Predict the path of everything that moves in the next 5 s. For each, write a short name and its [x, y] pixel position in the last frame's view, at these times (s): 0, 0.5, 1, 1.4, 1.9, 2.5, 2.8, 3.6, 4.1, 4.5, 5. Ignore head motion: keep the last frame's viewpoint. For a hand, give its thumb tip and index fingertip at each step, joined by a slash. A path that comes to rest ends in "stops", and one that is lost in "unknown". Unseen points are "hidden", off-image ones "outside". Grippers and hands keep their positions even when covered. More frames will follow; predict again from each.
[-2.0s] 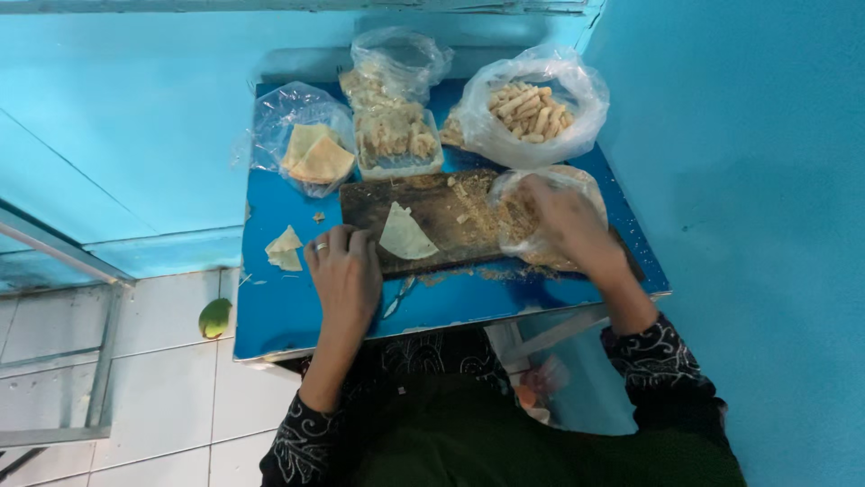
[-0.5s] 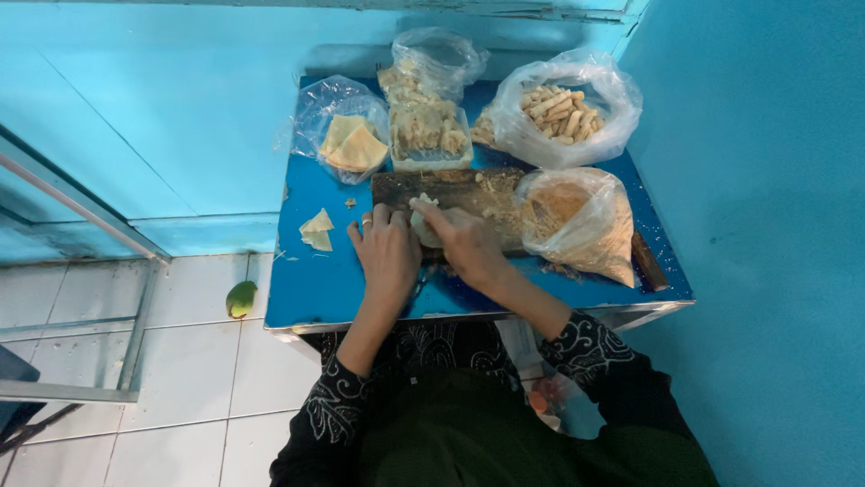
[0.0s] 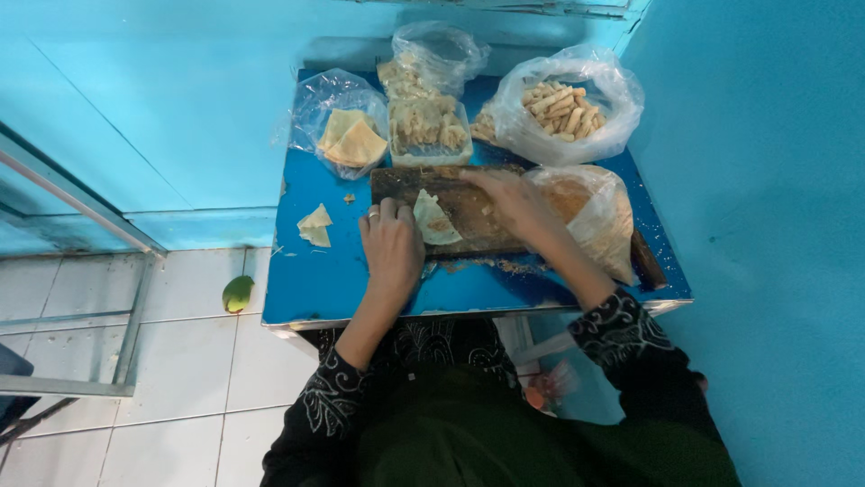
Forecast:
left hand: [409, 224]/[406, 219] [416, 211]/[415, 204] [407, 220]/[409, 207] [406, 219]/[407, 210] [397, 216]/[400, 206] [392, 224]/[395, 214] [395, 221]/[396, 209] [394, 219]/[393, 209] [402, 215]/[397, 207] [413, 220]/[412, 215] [407, 218]/[405, 215]
right hand: [489, 203]/[466, 173] [486, 210]/[479, 190] [439, 220]/[424, 185] [482, 194]/[464, 168] [522, 215]/[498, 191] [428, 219]/[419, 192] [440, 200]/[417, 171] [441, 213]/[428, 179] [422, 213]/[410, 184] [447, 204]/[443, 181] [435, 218]/[440, 212]

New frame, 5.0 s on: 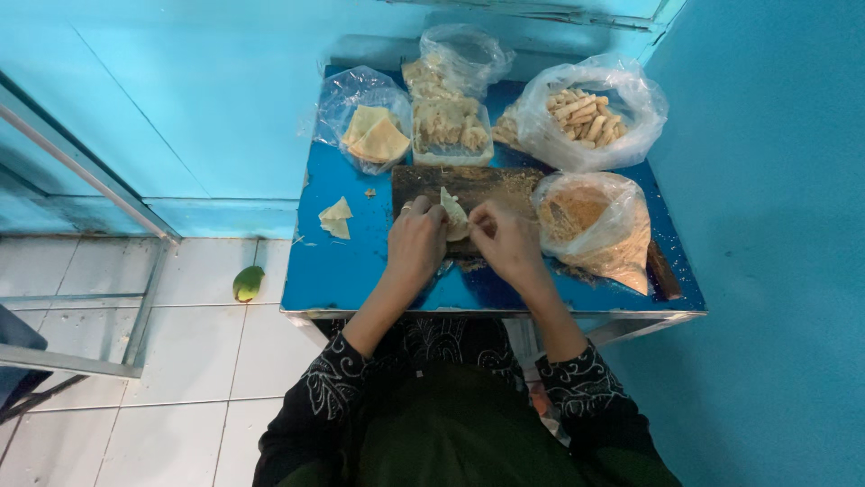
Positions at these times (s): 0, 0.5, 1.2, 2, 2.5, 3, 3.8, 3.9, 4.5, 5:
triangular pastry wrapper (small spring roll): [454, 218] [448, 215] [447, 211] [446, 205] [442, 203] [446, 204] [443, 202] [443, 210] [444, 207] [448, 212]
right hand: [472, 225]/[476, 219] [467, 223]/[463, 207] [456, 239]/[456, 219] [459, 207]/[462, 198] [461, 216]/[454, 201] [456, 222]/[456, 216] [450, 218]/[456, 209] [450, 223]/[454, 213] [457, 206]/[453, 199] [538, 186]/[534, 164]

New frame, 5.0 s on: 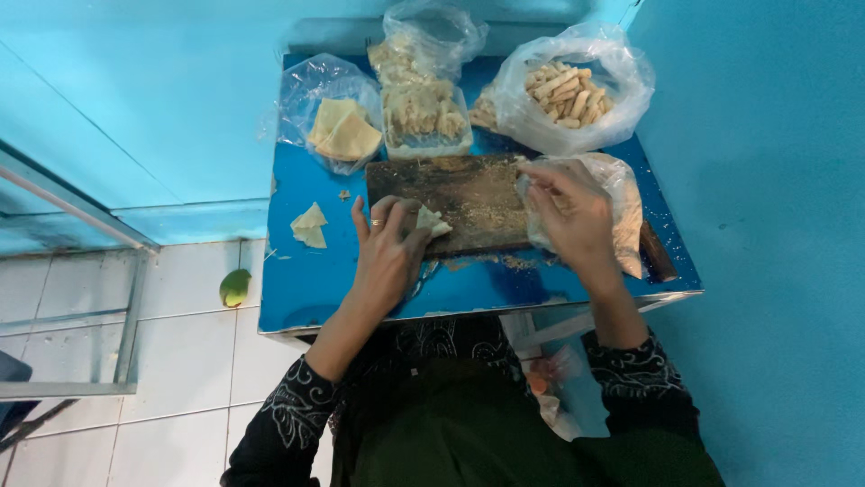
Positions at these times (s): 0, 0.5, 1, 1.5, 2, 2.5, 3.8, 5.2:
triangular pastry wrapper (small spring roll): [431, 223] [427, 228] [418, 228] [421, 230] [416, 233] [411, 232] [439, 239] [456, 238]
left hand: [427, 242]/[426, 237] [418, 247]/[422, 241] [409, 245]/[409, 244] [414, 242]/[412, 235] [415, 248]/[407, 239] [394, 229]/[392, 219] [432, 250]/[432, 232] [450, 249]/[448, 235]
right hand: [530, 196]/[523, 171] [465, 218]/[438, 204] [457, 204]/[443, 197] [434, 238]/[438, 231] [426, 246]/[432, 237] [421, 233]/[424, 224] [451, 237]/[452, 226] [686, 242]/[697, 208]

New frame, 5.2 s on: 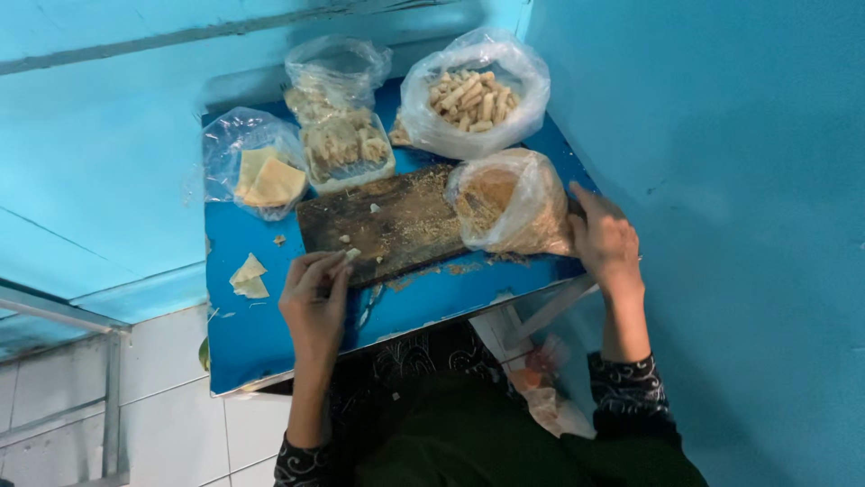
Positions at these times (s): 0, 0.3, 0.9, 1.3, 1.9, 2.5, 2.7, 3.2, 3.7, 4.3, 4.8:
triangular pastry wrapper (small spring roll): [349, 256] [342, 254] [328, 251] [323, 250] [314, 251] [312, 252] [311, 254] [322, 264] [335, 275] [387, 278] [387, 283]
wooden-handled knife: [577, 216] [581, 197] [412, 260] [409, 268] [399, 275] [399, 276] [398, 281] [393, 289] [585, 264] [570, 219] [569, 224]
left hand: [346, 267]/[340, 255] [341, 262]/[336, 251] [328, 258]/[323, 255] [323, 256]/[317, 254] [317, 262]/[314, 254] [313, 261]/[309, 256] [312, 263]/[308, 257] [317, 267]/[311, 263] [326, 284]/[320, 271] [372, 290]/[379, 271] [367, 282]/[376, 278]
right hand: [577, 212]/[578, 179] [594, 220]/[593, 187] [436, 275]/[425, 253] [420, 292]/[412, 262] [406, 297]/[399, 271] [406, 293]/[393, 268] [403, 297]/[389, 275] [399, 310]/[385, 285] [581, 280]/[592, 248] [569, 225]/[577, 194] [560, 214]/[571, 183]

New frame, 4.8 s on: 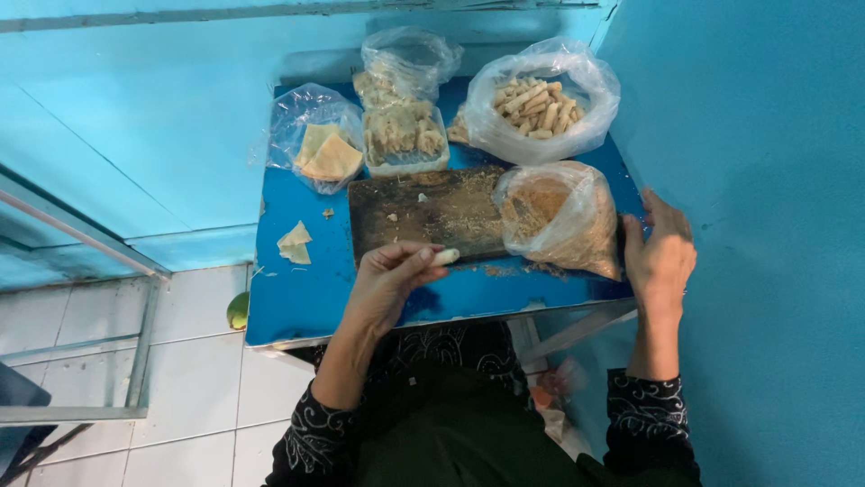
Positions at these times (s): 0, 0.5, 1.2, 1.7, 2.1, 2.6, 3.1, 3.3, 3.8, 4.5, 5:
triangular pastry wrapper (small spring roll): [445, 257] [432, 244] hidden hidden hidden hidden hidden hidden hidden hidden hidden
torn pastry wrapper piece: [295, 243] [295, 243] [292, 230] [348, 218] [364, 219] [366, 227] [304, 247] stops
small stack of pastry wrappers: [331, 157] [331, 157] [331, 157] [331, 157] [331, 157] [331, 157] [331, 157] [321, 152] [328, 138] [448, 198] [462, 220]
left hand: [426, 251]/[434, 250] [428, 250]/[432, 236] [275, 216]/[266, 223] [318, 222]/[331, 219] [320, 232]/[336, 226] [326, 231]/[338, 226] [287, 249]/[266, 224] [264, 245]/[244, 224] [255, 227]/[240, 213] [276, 247]/[266, 232] [318, 247]/[310, 239]
right hand: [630, 218]/[649, 188] [449, 248]/[442, 214] [455, 193]/[441, 154] [353, 243]/[347, 180] [375, 226]/[363, 171] [377, 228]/[363, 185] [295, 131]/[260, 112] [277, 134]/[244, 113] [284, 125]/[281, 110] [400, 197]/[402, 180] [431, 212]/[431, 196]

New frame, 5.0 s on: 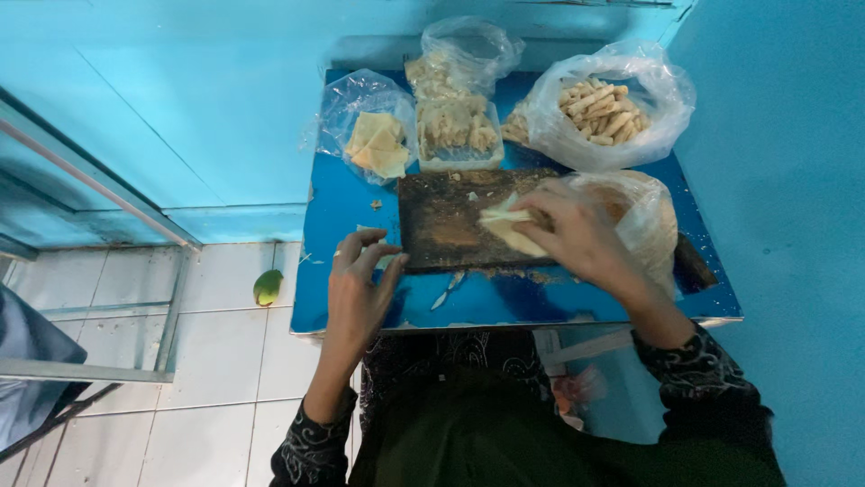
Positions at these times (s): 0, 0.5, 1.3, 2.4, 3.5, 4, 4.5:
small stack of pastry wrappers: [514, 227] [451, 245] [441, 238] [439, 250] [410, 254] [414, 258] [419, 260]
left hand: [402, 260]/[394, 250] [422, 244]/[389, 202] [417, 255]/[418, 245] [440, 276]/[429, 253] [385, 268]/[388, 252] [407, 279]/[396, 253] [405, 277]/[397, 256]
right hand: [519, 230]/[518, 213] [457, 241]/[452, 220] [448, 267]/[457, 229] [461, 282]/[461, 274] [416, 294]/[416, 265] [431, 272]/[427, 263] [451, 261]/[444, 261]

